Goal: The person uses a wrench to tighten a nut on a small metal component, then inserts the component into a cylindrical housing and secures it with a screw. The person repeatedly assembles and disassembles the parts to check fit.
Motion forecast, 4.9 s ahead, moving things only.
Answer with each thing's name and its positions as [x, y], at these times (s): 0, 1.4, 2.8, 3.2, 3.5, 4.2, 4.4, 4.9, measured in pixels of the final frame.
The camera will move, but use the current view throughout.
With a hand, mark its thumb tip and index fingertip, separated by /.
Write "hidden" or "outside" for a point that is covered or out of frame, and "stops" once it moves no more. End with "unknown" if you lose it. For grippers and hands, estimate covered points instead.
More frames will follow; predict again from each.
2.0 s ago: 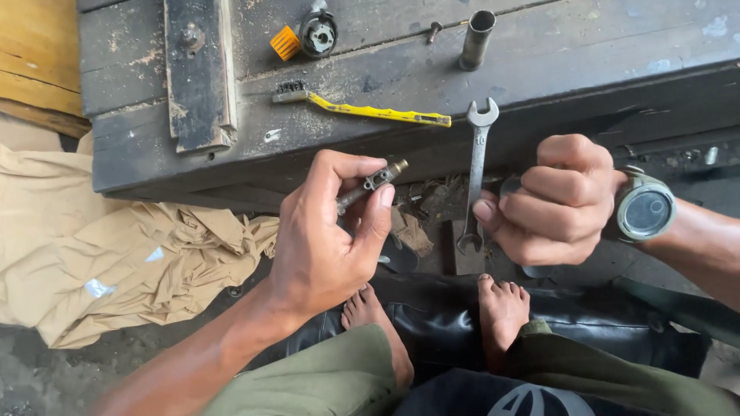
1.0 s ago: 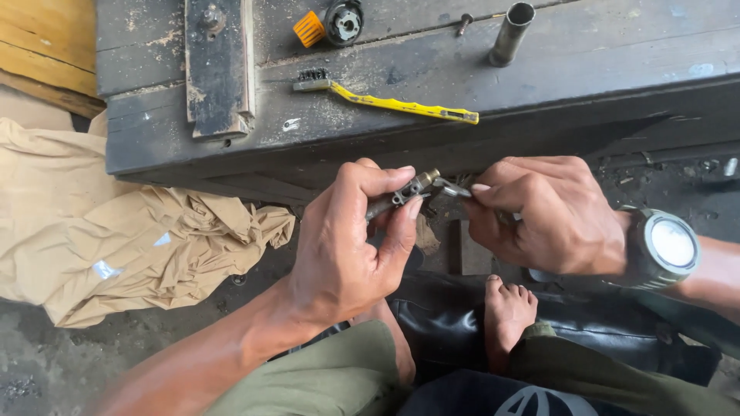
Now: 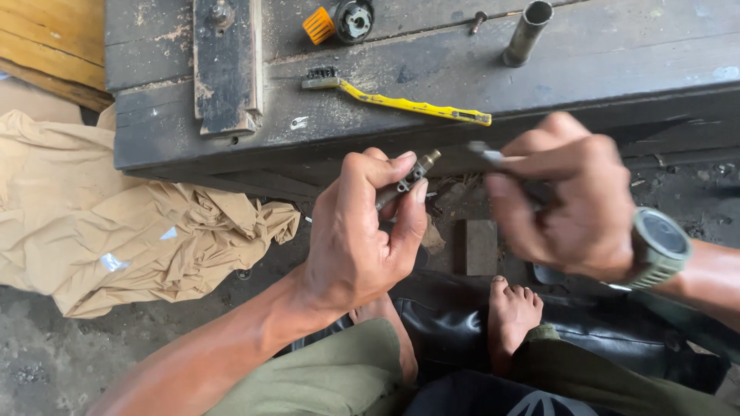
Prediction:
silver open-ended wrench: [526, 181] [456, 193] [449, 189] [448, 200] [447, 200] [445, 209] [444, 205] [447, 214]
small metal valve with brass tip: [407, 180] [394, 170] [417, 193] [431, 203] [433, 203] [430, 213] [435, 220] [437, 230]
left hand: [419, 192]/[402, 172] [406, 177]/[388, 155] [434, 210]/[408, 183] [437, 218]/[421, 195] [437, 214]/[421, 196] [438, 222]/[427, 209] [442, 231]/[433, 217] [443, 242]/[436, 231]
right hand: [503, 175]/[497, 180] [471, 208]/[483, 213] [462, 212]/[426, 197] [464, 218]/[458, 224] [462, 217]/[471, 237] [457, 224]/[459, 231] [459, 222]/[454, 228] [456, 214]/[450, 227]

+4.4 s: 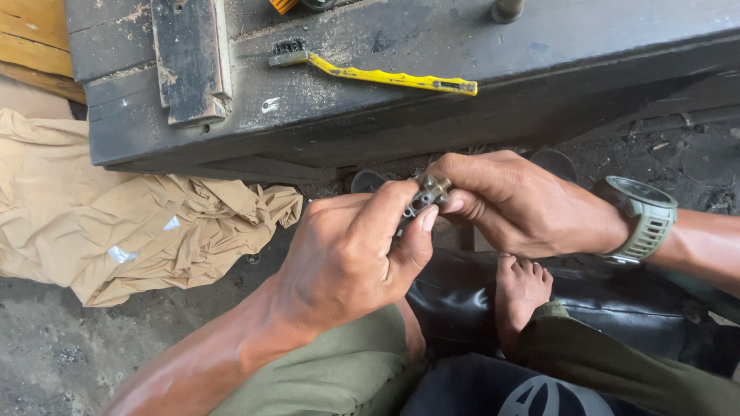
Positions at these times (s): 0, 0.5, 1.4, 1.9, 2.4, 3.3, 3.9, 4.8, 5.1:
silver open-ended wrench: [432, 185] [437, 194] [443, 209] [444, 214] [464, 204] [454, 194] [436, 194] [440, 195] [483, 153]
small metal valve with brass tip: [420, 202] [424, 213] [427, 226] [433, 229] [428, 219] [430, 216] [436, 204] [418, 199] [409, 198]
left hand: [428, 215]/[419, 200] [430, 226]/[423, 214] [437, 240]/[427, 232] [436, 234]/[423, 225] [430, 225]/[411, 223] [433, 222]/[427, 208] [435, 213]/[414, 209] [427, 208]/[408, 186] [418, 209]/[403, 176]
right hand: [447, 203]/[446, 209] [446, 194]/[441, 207] [458, 212]/[442, 214] [462, 189]/[420, 198] [458, 223]/[437, 209] [457, 201]/[448, 204] [450, 214]/[440, 214] [433, 212]/[452, 239] [443, 194]/[430, 188]

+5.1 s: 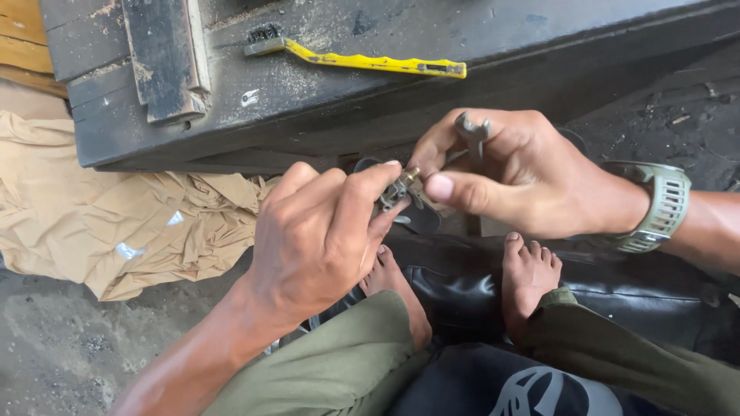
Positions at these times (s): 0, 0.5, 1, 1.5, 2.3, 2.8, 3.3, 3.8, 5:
silver open-ended wrench: [474, 139] [467, 143] [461, 192] [469, 199] [453, 193] [469, 189] [469, 196] [472, 203] [483, 222]
small metal valve with brass tip: [395, 191] [405, 207] [409, 227] [426, 233] [418, 200] [391, 226] [394, 232] [393, 239] [393, 220]
left hand: [405, 202]/[389, 166] [405, 217]/[397, 190] [418, 230]/[409, 212] [421, 246]/[418, 219] [413, 195]/[392, 232] [407, 230]/[399, 206] [415, 228]/[404, 205] [419, 236]/[403, 209] [416, 224]/[396, 205]
right hand: [431, 185]/[420, 178] [424, 192]/[421, 197] [442, 210]/[428, 210] [457, 223]/[434, 219] [438, 193]/[421, 197] [438, 206]/[425, 212] [443, 218]/[406, 208] [448, 220]/[411, 218] [443, 215]/[415, 195]

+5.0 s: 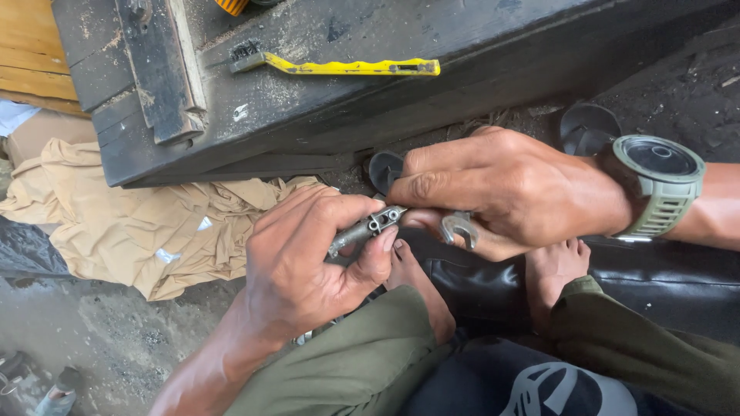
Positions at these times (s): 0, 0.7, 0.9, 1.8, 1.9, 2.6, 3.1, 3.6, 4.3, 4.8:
silver open-ended wrench: [460, 224] [468, 239] [469, 237] [466, 255] [466, 257] [470, 243] [470, 216] [454, 187] [463, 230] [455, 235]
small metal valve with brass tip: [370, 226] [373, 229] [377, 233] [365, 234] [363, 232] [390, 231] [387, 232] [378, 223] [375, 223] [363, 223]
left hand: [392, 229]/[374, 211] [394, 236]/[381, 215] [391, 242]/[384, 217] [390, 236]/[376, 225] [387, 237]/[376, 226] [393, 239]/[387, 214] [385, 237]/[384, 214] [385, 228]/[376, 210] [384, 228]/[376, 210] [379, 232]/[367, 208]
right hand: [418, 220]/[392, 200] [430, 221]/[398, 202] [423, 222]/[399, 207] [517, 308]/[401, 206] [423, 233]/[399, 201] [417, 224]/[403, 201] [415, 227]/[442, 230] [403, 214]/[407, 240] [414, 212]/[394, 200] [418, 227]/[392, 201]

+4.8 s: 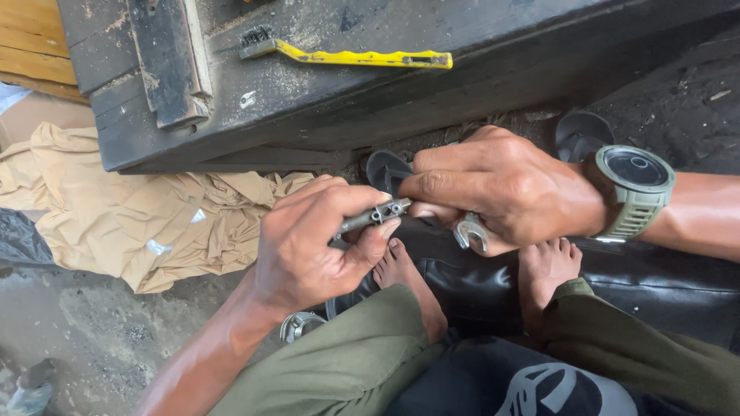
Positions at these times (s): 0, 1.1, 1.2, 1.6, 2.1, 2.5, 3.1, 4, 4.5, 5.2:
silver open-ended wrench: [469, 229] outside outside outside outside stops
small metal valve with brass tip: [376, 215] [339, 159] [335, 165] [307, 180] [307, 174] [302, 166] [337, 179] [334, 179] [312, 192] [311, 179]
cylindrical metal tube housing: hidden outside outside outside outside outside [366, 68] [340, 141] [346, 149] [342, 147]
left hand: [392, 225]/[380, 201] [314, 179]/[304, 162] [314, 185]/[302, 168] [300, 190]/[289, 159] [289, 181]/[299, 172] [313, 187]/[287, 127] [354, 214]/[329, 172] [328, 194]/[326, 158] [327, 199]/[308, 177] [316, 194]/[293, 179]
right hand: [433, 220]/[404, 195] outside outside outside outside outside [382, 98]/[354, 15] [370, 159]/[344, 106] [367, 161]/[348, 118] [365, 159]/[343, 120]

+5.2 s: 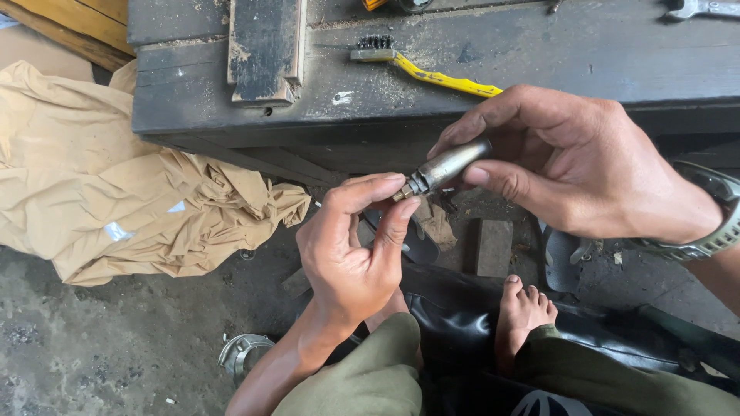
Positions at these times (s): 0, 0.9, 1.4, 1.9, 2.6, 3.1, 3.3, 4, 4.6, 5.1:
small metal valve with brass tip: [409, 188] [394, 174] [458, 164] [458, 161] [437, 195] [404, 190] [417, 183] [413, 189] [407, 192] [400, 193]
cylindrical metal tube housing: [451, 165] [436, 166] [420, 165] [425, 167] [426, 188] [442, 171] [454, 144] [453, 146] [443, 153] [437, 163]
left hand: [409, 204]/[391, 185] [401, 190]/[395, 165] [392, 184]/[395, 153] [401, 190]/[394, 151] [409, 193]/[408, 162] [412, 206]/[400, 179] [412, 204]/[398, 184] [412, 206]/[392, 192] [407, 206]/[389, 193] [403, 203]/[390, 188]
right hand: [473, 181]/[456, 141] [456, 190]/[468, 131] [468, 180]/[466, 149] [467, 173]/[461, 148] [456, 213]/[450, 172] [467, 187]/[458, 142] [488, 138]/[467, 115] [488, 137]/[466, 114] [477, 145]/[457, 123] [462, 172]/[453, 137]

